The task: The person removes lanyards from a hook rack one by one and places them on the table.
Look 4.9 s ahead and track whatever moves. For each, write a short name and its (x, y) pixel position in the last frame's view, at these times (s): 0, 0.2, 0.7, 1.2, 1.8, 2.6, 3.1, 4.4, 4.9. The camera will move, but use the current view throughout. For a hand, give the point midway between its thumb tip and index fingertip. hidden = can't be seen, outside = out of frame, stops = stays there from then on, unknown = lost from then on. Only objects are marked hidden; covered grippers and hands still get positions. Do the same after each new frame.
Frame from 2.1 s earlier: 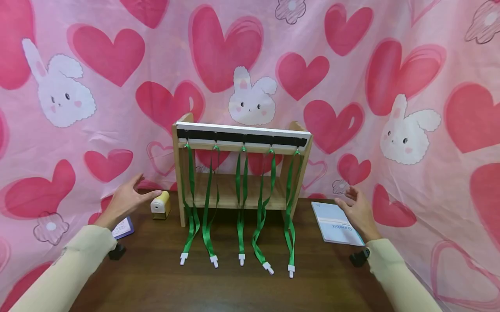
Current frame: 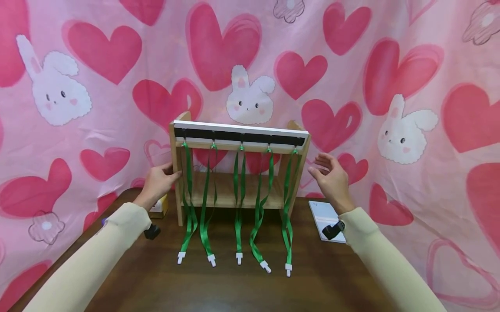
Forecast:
right hand: (314, 160) (305, 158) (295, 154) (293, 151) (296, 152) (297, 155) (298, 156) (299, 155) (308, 152)

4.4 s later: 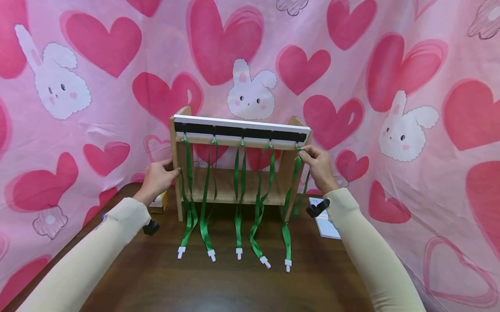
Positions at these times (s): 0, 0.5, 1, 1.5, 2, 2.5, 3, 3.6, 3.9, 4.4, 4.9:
green lanyard with white clip: (287, 206) (293, 205) (301, 205) (305, 208) (304, 221) (301, 232) (298, 236) (296, 237) (296, 238) stops
right hand: (301, 151) (309, 149) (318, 154) (322, 166) (315, 189) (306, 203) (298, 210) (298, 211) (299, 211) (299, 216) (299, 223)

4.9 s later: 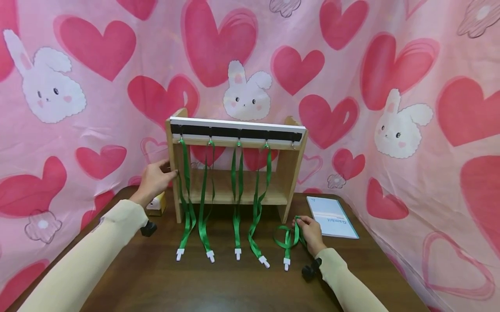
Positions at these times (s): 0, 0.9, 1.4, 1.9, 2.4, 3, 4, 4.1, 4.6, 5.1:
right hand: (297, 222) (296, 221) (296, 222) (298, 218) (314, 190) (310, 150) (272, 147) (269, 147) (266, 150) (262, 151)

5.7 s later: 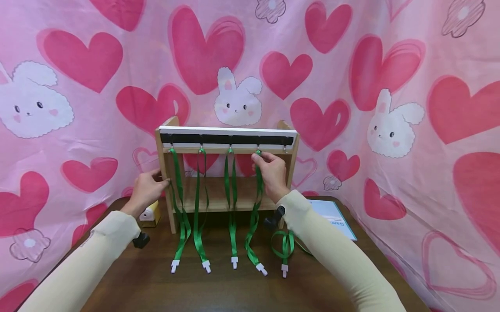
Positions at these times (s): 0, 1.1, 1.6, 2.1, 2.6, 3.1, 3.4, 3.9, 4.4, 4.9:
green lanyard with white clip: (255, 212) (257, 213) (259, 213) (263, 219) (264, 232) (260, 239) (256, 244) (255, 251) (255, 245) (255, 247)
right hand: (253, 154) (256, 154) (260, 154) (264, 168) (266, 189) (257, 214) (251, 226) (244, 244) (258, 228) (258, 234)

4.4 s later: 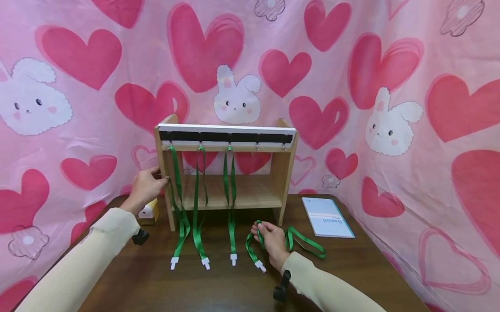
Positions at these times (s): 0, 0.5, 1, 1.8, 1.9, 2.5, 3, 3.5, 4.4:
right hand: (256, 226) (256, 231) (258, 231) (260, 220) (261, 215) (271, 177) (261, 155) (238, 150) (226, 151)

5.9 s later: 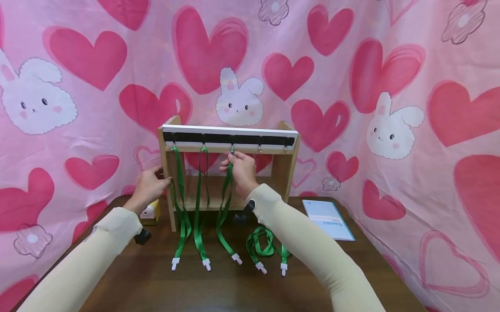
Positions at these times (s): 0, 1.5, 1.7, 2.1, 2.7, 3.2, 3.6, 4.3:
green lanyard with white clip: (224, 208) (230, 211) (231, 212) (235, 223) (236, 235) (234, 237) (234, 240) (233, 245)
right hand: (225, 153) (231, 162) (234, 165) (240, 181) (227, 213) (227, 210) (228, 214) (230, 224)

